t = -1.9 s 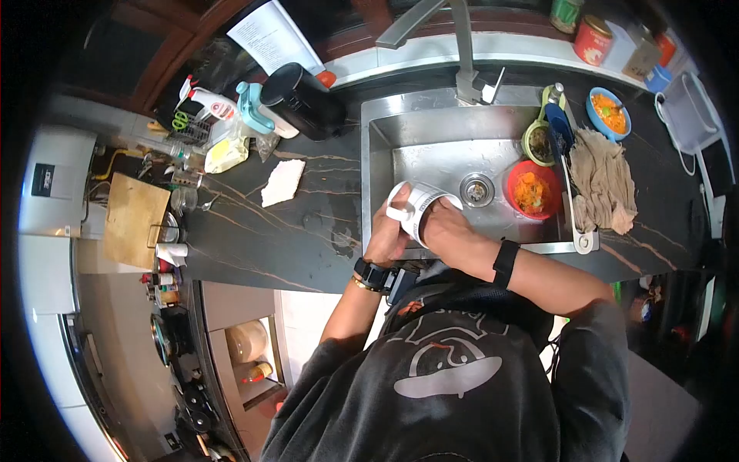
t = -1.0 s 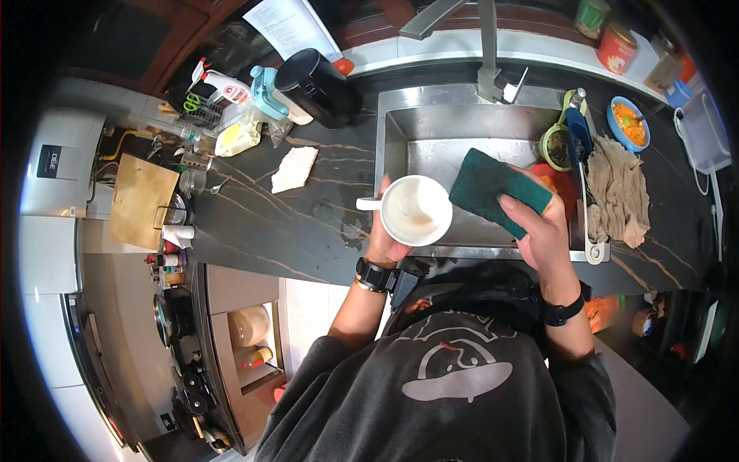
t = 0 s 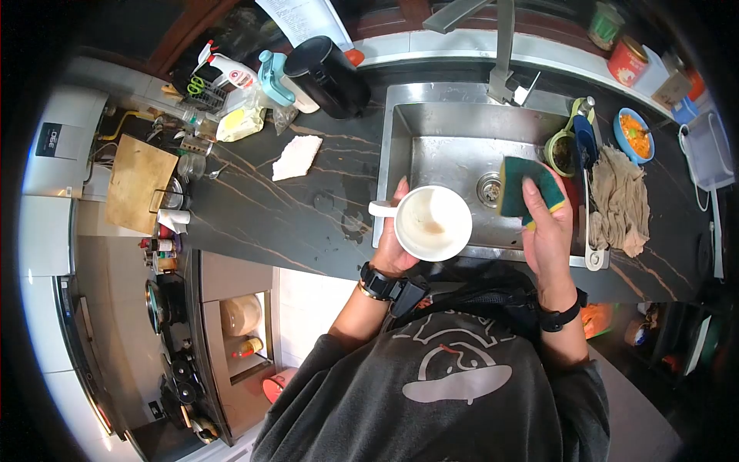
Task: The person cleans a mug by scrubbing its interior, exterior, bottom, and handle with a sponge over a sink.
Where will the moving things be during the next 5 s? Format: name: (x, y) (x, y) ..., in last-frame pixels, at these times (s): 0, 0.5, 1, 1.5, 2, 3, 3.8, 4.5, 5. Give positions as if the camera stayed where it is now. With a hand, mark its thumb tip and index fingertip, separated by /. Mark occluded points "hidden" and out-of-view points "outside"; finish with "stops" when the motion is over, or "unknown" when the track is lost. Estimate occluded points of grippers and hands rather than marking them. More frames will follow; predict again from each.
white mug with patterned rim: (431, 223) (434, 222) (438, 222) (434, 219) (442, 213) (444, 214) (428, 196) (420, 215) (433, 214)
yellow and green sponge: (528, 191) (522, 181) (516, 163) (450, 229) (442, 225) hidden (431, 220) (479, 216) (511, 203)
left hand: (396, 182)/(442, 185) (401, 182)/(441, 186) (401, 184)/(443, 188) (402, 181)/(446, 190) (410, 181)/(441, 185) (431, 184)/(434, 192) (397, 161)/(426, 169) (381, 171)/(430, 175) (390, 174)/(430, 180)
right hand: (528, 180)/(528, 160) (535, 143)/(521, 153) (528, 140)/(519, 142) (473, 240)/(461, 224) (436, 218)/(427, 207) (425, 216)/(420, 207) (434, 240)/(416, 217) (495, 248)/(497, 188) (520, 219)/(532, 187)

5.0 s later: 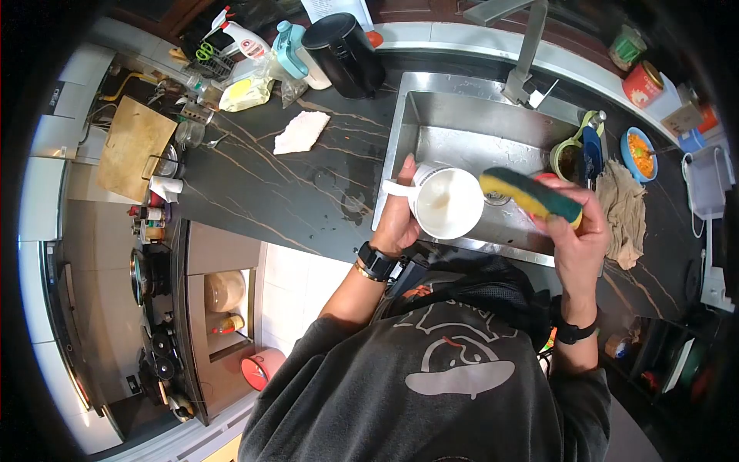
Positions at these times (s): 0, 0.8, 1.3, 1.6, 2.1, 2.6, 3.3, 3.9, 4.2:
white mug with patterned rim: (445, 201) (457, 203) (454, 201) (454, 202) (445, 185) (448, 192) (449, 194) (459, 214) (459, 210)
yellow and green sponge: (531, 198) (449, 225) (447, 221) (446, 220) (444, 217) (434, 220) hidden hidden hidden
left hand: (407, 156)/(445, 167) (438, 164)/(454, 185) (439, 162)/(447, 175) (443, 168)/(443, 179) (421, 145)/(434, 162) (423, 153)/(437, 169) (440, 183)/(448, 162) (438, 173)/(456, 175) (446, 172)/(461, 181)
right hand: (538, 214)/(552, 186) (436, 245)/(425, 213) (451, 232)/(441, 214) (449, 237)/(434, 204) (433, 223)/(434, 192) (412, 238)/(416, 187) (444, 231)/(432, 197) (450, 230)/(433, 205) (456, 226)/(439, 203)

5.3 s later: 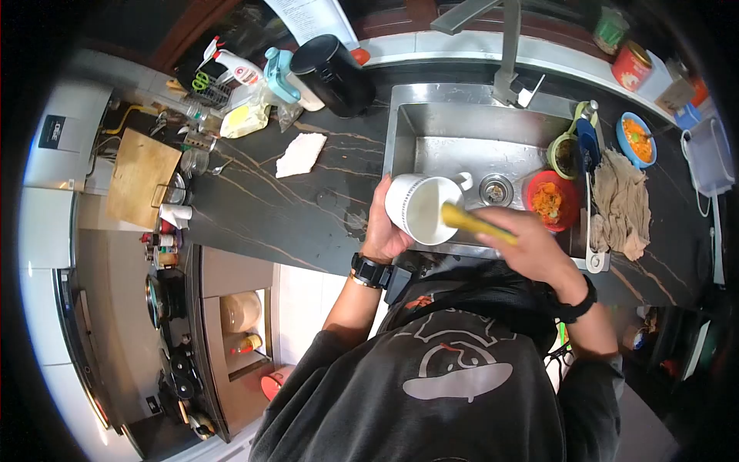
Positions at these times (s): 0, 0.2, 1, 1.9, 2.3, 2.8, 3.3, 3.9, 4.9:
white mug with patterned rim: (423, 208) (421, 211) (440, 222) (453, 225) (459, 227) (463, 222) (453, 210) (439, 184) (462, 195)
yellow and green sponge: (476, 224) (519, 198) (464, 236) hidden hidden hidden hidden (509, 186) (501, 207)
left hand: (387, 172)/(426, 177) (379, 174)/(423, 175) (410, 186)/(454, 191) (427, 182)/(454, 193) (436, 185)/(457, 193) (442, 181)/(458, 189) (427, 167)/(454, 171) (407, 159)/(422, 156) (441, 196)/(434, 171)
right hand: (485, 238)/(474, 217) (524, 204)/(521, 171) (478, 252)/(472, 238) (459, 257)/(441, 243) (462, 253)/(444, 230) (457, 231)/(446, 211) (462, 232)/(448, 204) (508, 213)/(504, 179) (483, 215)/(481, 195)

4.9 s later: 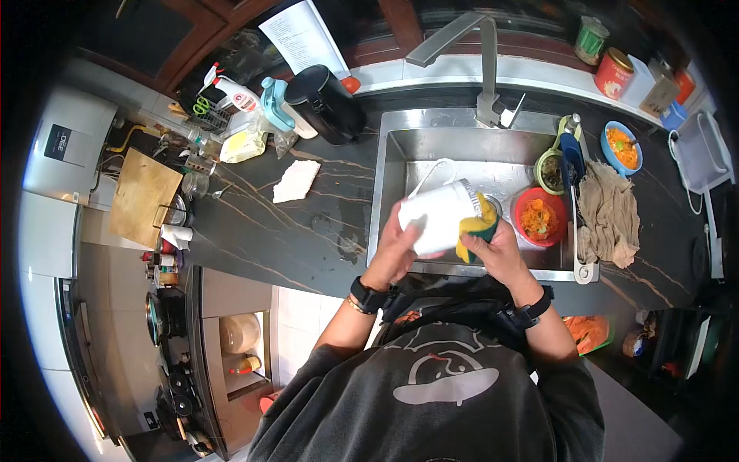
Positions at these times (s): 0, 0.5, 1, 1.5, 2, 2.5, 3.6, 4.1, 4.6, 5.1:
white mug with patterned rim: (440, 217) (438, 219) (448, 245) (448, 233) (428, 190) hidden (440, 204) (414, 190) (421, 191) (408, 183)
yellow and green sponge: (478, 226) (485, 225) (482, 226) (501, 188) (428, 197) (417, 197) (463, 185) (436, 181) (463, 186) (449, 200)
left hand: (419, 219)/(415, 196) (434, 235)/(418, 196) (428, 207)/(426, 190) (416, 204)/(420, 218) (404, 193)/(416, 200) (408, 193)/(417, 199) (399, 197)/(407, 212) (384, 193)/(398, 209) (382, 196)/(395, 205) (369, 196)/(383, 204)
right hand: (460, 235)/(459, 216) (466, 215)/(461, 210) (468, 215)/(464, 216) (490, 173)/(484, 161) (426, 210)/(427, 173) (421, 205)/(429, 169) (466, 171)/(444, 166) (437, 190)/(452, 163) (471, 182)/(457, 174) (452, 198)/(456, 178)

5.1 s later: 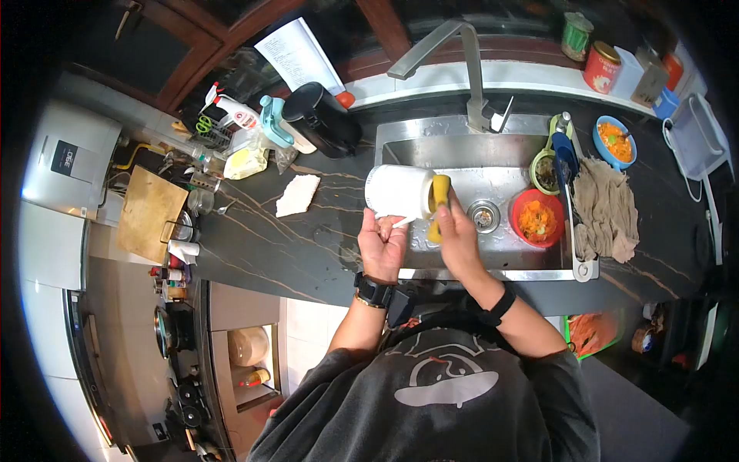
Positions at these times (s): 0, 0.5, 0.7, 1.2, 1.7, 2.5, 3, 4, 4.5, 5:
white mug with patterned rim: (400, 192) (417, 198) (421, 197) (424, 199) (410, 212) (428, 220) (412, 218) (434, 231) (441, 245) (434, 265)
yellow and green sponge: (439, 206) (453, 197) (456, 201) (459, 190) (436, 203) (448, 180) (423, 189) (439, 193) (417, 199) (445, 239)
left hand: (363, 205)/(376, 212) (373, 207)/(389, 207) (379, 203)/(398, 202) (413, 208)/(410, 200) (387, 196)/(406, 195) (428, 236)/(430, 228) (420, 220)/(422, 233) (412, 223)/(421, 238) (444, 253)/(436, 249) (422, 247)/(425, 256)
right hand: (441, 203)/(446, 184) (463, 182)/(439, 177) (464, 187)/(448, 174) (461, 182)/(453, 163) (443, 203)/(433, 187) (453, 178)/(441, 178) (431, 191)/(427, 174) (443, 189)/(431, 194) (426, 204)/(417, 196) (463, 259)/(448, 238)

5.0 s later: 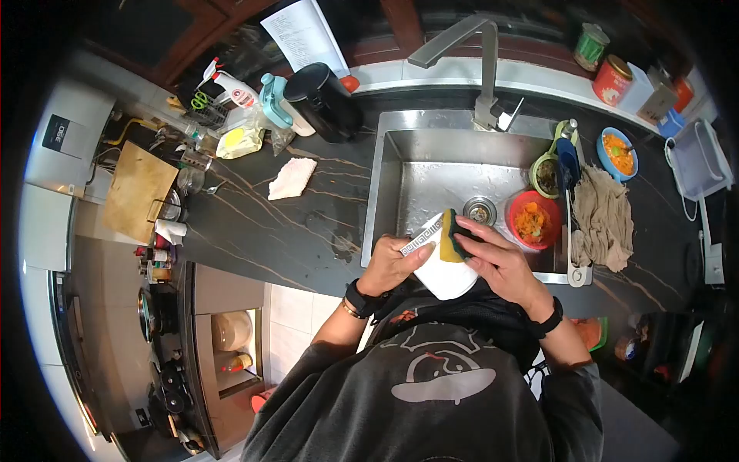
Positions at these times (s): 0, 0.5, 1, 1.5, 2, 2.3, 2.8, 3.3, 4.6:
white mug with patterned rim: (439, 262) (439, 273) (422, 243) (421, 232) (434, 251) (421, 232) (421, 234) (431, 257) (441, 207)
yellow and green sponge: (454, 237) (443, 238) (447, 245) (442, 243) (431, 221) (470, 211) (456, 224) (415, 209) (481, 209)
left hand: (428, 243)/(430, 252) (418, 232)/(420, 256) (398, 211)/(405, 244) (403, 206)/(407, 238) (411, 213)/(409, 245) (383, 217)/(389, 243) (411, 233)/(415, 226) (421, 232)/(418, 251) (431, 232)/(429, 219)
right hand: (470, 258)/(458, 236) (457, 258)/(447, 238) (458, 265)/(445, 247) (462, 261)/(442, 247) (447, 237)/(436, 220) (483, 199)/(471, 194) (462, 217)/(457, 188) (431, 232)/(426, 191) (485, 189)/(461, 178)

